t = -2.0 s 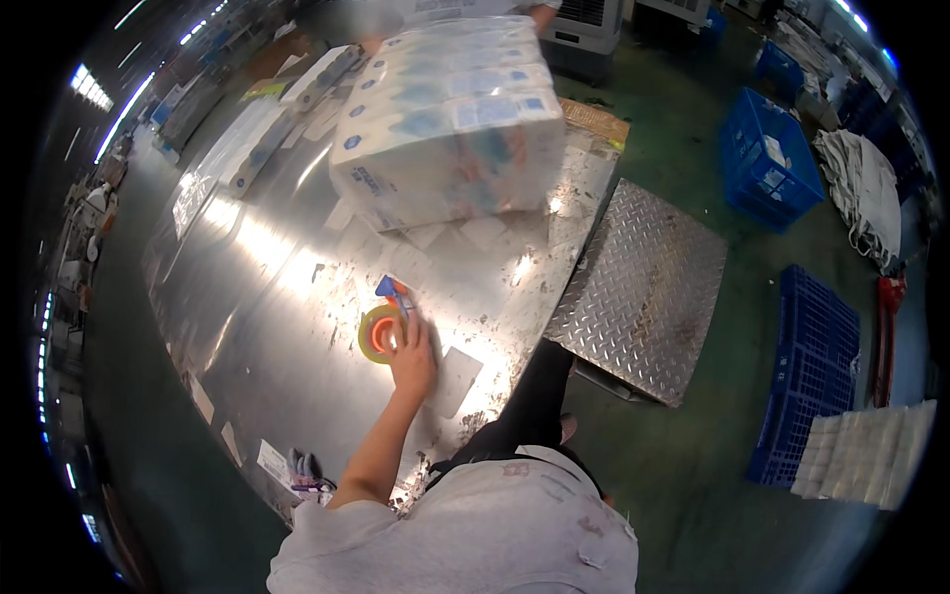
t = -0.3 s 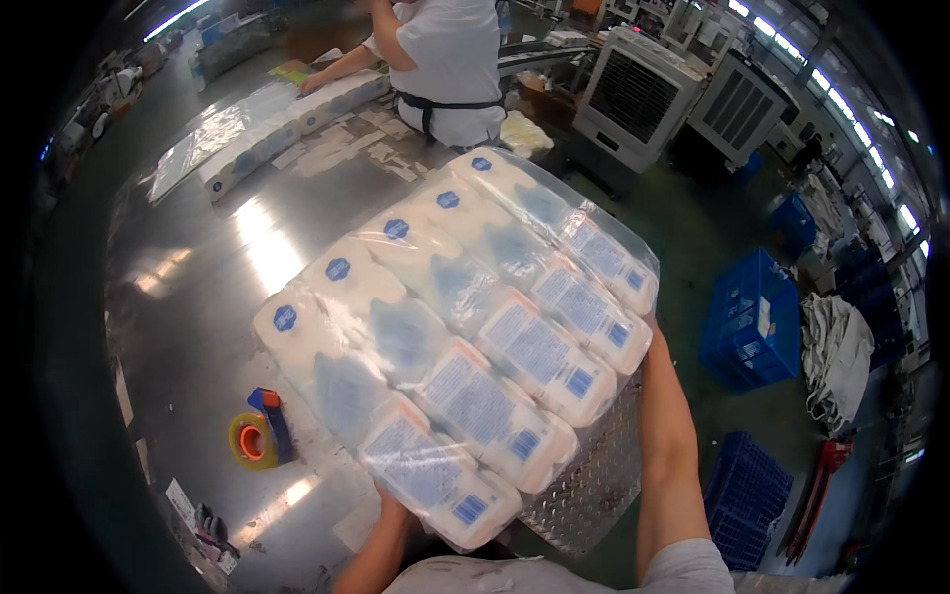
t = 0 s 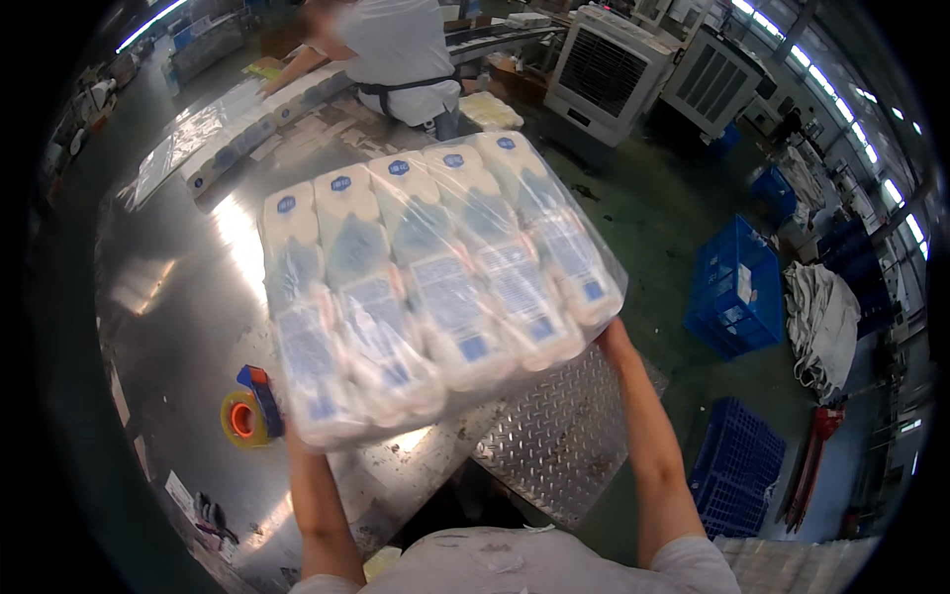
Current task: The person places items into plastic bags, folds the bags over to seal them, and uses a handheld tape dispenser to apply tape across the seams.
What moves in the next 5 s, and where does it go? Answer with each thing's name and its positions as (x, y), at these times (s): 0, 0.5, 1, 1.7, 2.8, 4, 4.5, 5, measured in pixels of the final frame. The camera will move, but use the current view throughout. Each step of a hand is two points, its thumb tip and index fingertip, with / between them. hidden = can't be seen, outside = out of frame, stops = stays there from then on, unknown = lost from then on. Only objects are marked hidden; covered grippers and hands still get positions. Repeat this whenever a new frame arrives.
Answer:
clear bag of toilet roll packs: (438, 287) (437, 343) (572, 444) (592, 495) (692, 564) (537, 571) (597, 484) (605, 483)
left hand: (298, 367)/(308, 357) (452, 500)/(456, 495) (497, 485)/(506, 457) (459, 506)/(468, 516) unknown
right hand: (601, 305)/(583, 302) (504, 471)/(489, 449) (565, 304)/(594, 269) (604, 359)/(607, 365) (772, 497)/(774, 499) (658, 467)/(656, 468) (747, 492)/(744, 499) (708, 521)/(704, 532)

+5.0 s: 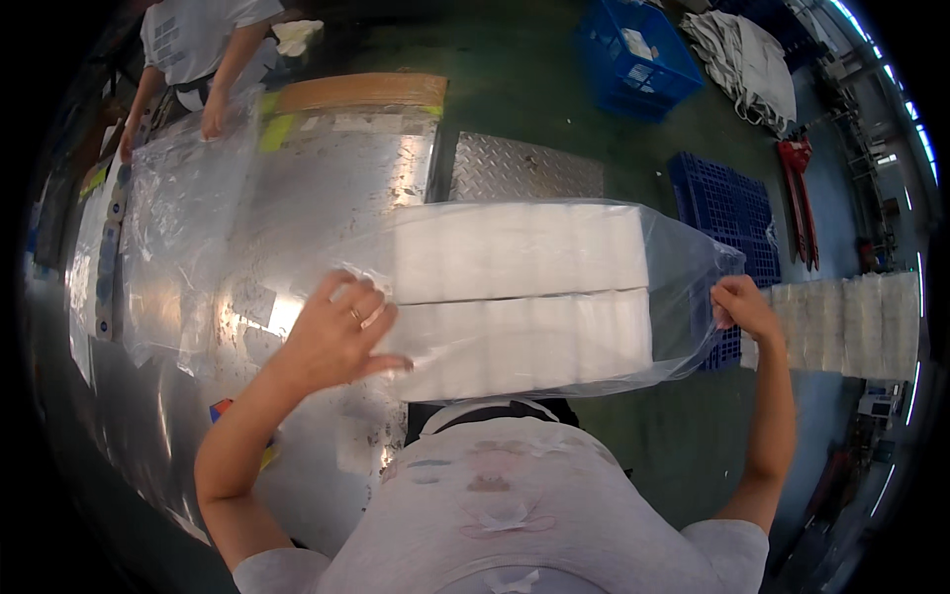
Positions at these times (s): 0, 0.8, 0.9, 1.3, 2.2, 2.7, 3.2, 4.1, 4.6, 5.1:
blue and orange tape dispenser: (224, 413) (224, 413) (224, 413) (224, 413) (224, 413) (224, 413) (224, 413) (224, 413) (224, 413) (316, 456)
clear bag of toilet roll packs: (522, 300) (524, 290) (522, 291) (524, 289) (511, 265) (535, 262) (516, 268) (514, 257) (523, 267) (523, 267)
left hand: (403, 362)/(386, 317) (393, 318)/(403, 293) (459, 352)/(469, 322) (513, 346)/(506, 294) (456, 312)/(431, 271) (477, 297)/(464, 273) (448, 267)/(409, 241) (424, 264)/(419, 254) (271, 406)/(251, 413) (353, 433)/(336, 440)
right hand: (709, 286)/(713, 301) (695, 286)/(690, 275) (692, 287)/(692, 275) (566, 302)/(554, 255) (537, 308)/(511, 282) (526, 313)/(501, 285) (613, 273)/(623, 239) unknown

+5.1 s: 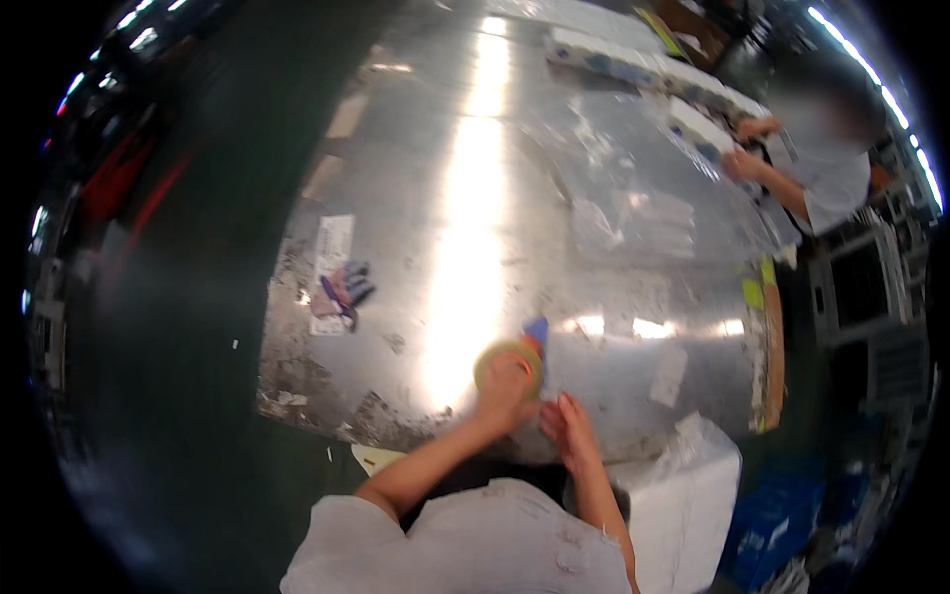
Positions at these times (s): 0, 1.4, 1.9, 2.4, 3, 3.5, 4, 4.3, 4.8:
blue and orange tape dispenser: (514, 361) (576, 547) (556, 558) (555, 568) (554, 557) (559, 558) (559, 560) (562, 563) (577, 584)
left hand: (539, 403)/(523, 379) (604, 499)/(571, 499) (583, 515)/(560, 509) (580, 524)/(549, 517) (568, 522)/(549, 515) (565, 525)/(539, 531) (565, 525)/(546, 524) (569, 529)/(551, 523) (590, 545)/(566, 536)
right hand: (564, 401)/(558, 397) (545, 548)/(589, 533) (531, 563)/(573, 545) (533, 572)/(569, 556) (531, 567)/(570, 549) (536, 564)/(574, 547) (534, 567)/(578, 550) (536, 570)/(579, 553) (542, 581)/(584, 567)

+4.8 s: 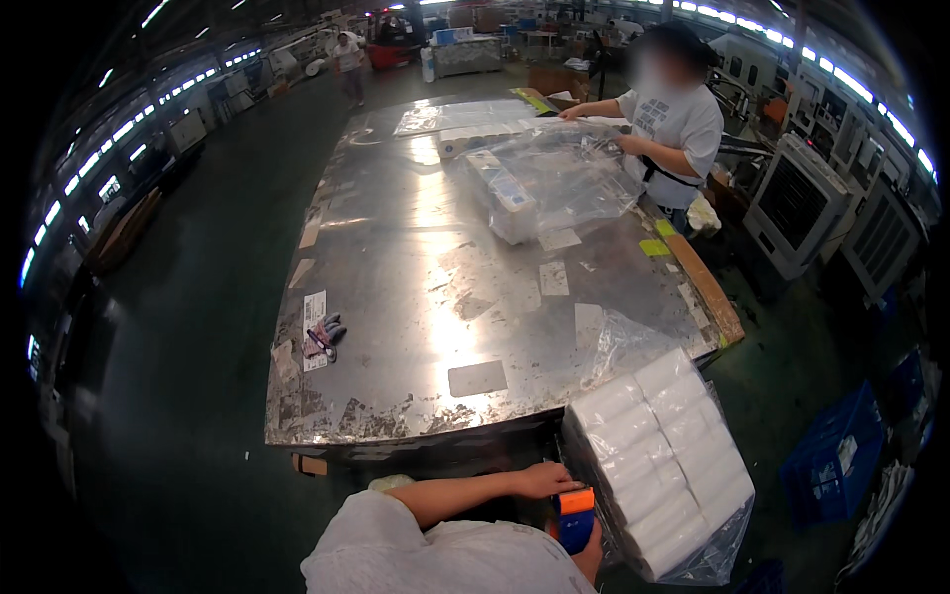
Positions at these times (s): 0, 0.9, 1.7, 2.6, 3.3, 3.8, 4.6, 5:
blue and orange tape dispenser: (574, 520) (580, 541) (607, 533) (591, 582) (575, 559) (566, 561) (556, 530) (493, 548)
left hand: (581, 488)/(558, 493) (589, 514)/(572, 514) (617, 500)/(599, 501) (747, 397)/(731, 389) (696, 428)/(699, 427) (685, 522)/(718, 497) (584, 503)/(602, 515) (591, 506)/(595, 502)
right hand: (545, 537)/(590, 516) (548, 553)/(594, 532) (584, 540)/(620, 520) (559, 580)/(609, 592) (555, 551)/(584, 569) (551, 552)/(570, 571) (569, 524)/(566, 531) (526, 526)/(529, 536)

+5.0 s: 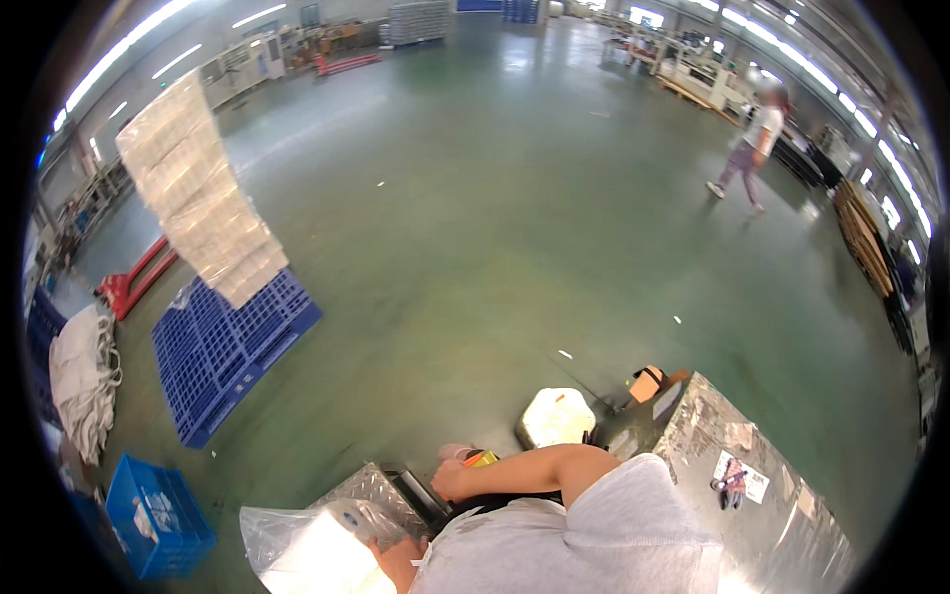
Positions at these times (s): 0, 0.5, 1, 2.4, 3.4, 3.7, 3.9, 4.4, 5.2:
blue and orange tape dispenser: (472, 465) (421, 474) (361, 539) outside outside outside outside outside (388, 569)
left hand: (412, 544)/(409, 547) (356, 543)/(370, 544) (307, 572)/(341, 560) outside outside outside outside outside outside
right hand: (456, 496)/(447, 487) (436, 492)/(404, 457) (389, 558)/(337, 521) outside outside outside outside outside (423, 557)/(370, 562)

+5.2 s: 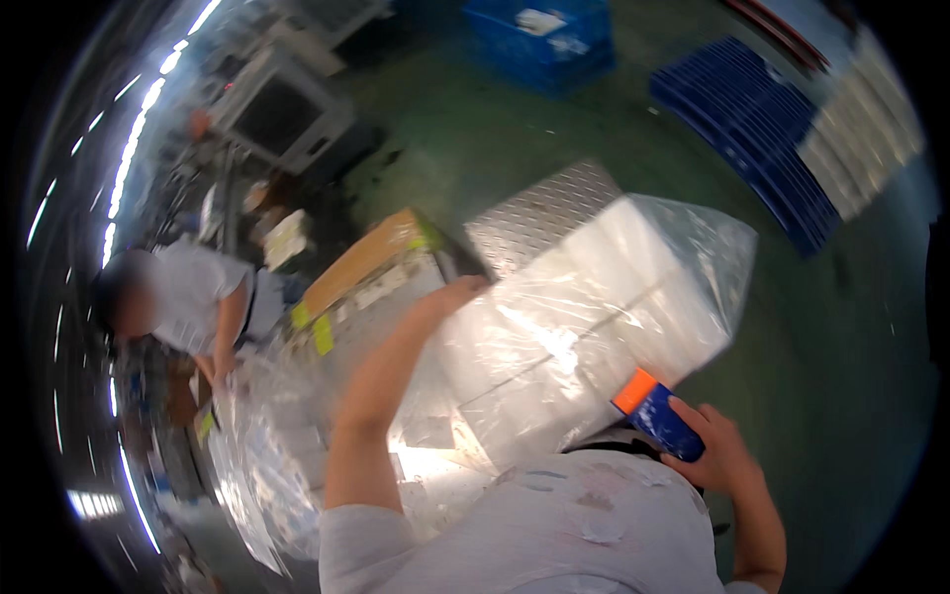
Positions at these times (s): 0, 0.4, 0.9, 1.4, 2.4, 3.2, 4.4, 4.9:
blue and orange tape dispenser: (659, 416) (666, 407) (664, 405) (640, 417) (658, 408) (677, 374) (711, 378) (655, 418)
left hand: (492, 292)/(489, 293) (552, 263)/(526, 240) unknown
right hand: (667, 462)/(674, 401) (684, 437)/(682, 391) (680, 432)/(672, 380) (640, 451)/(653, 400) (652, 437)/(677, 400) (666, 377)/(661, 369) (694, 391)/(702, 362) (648, 455)/(673, 411)

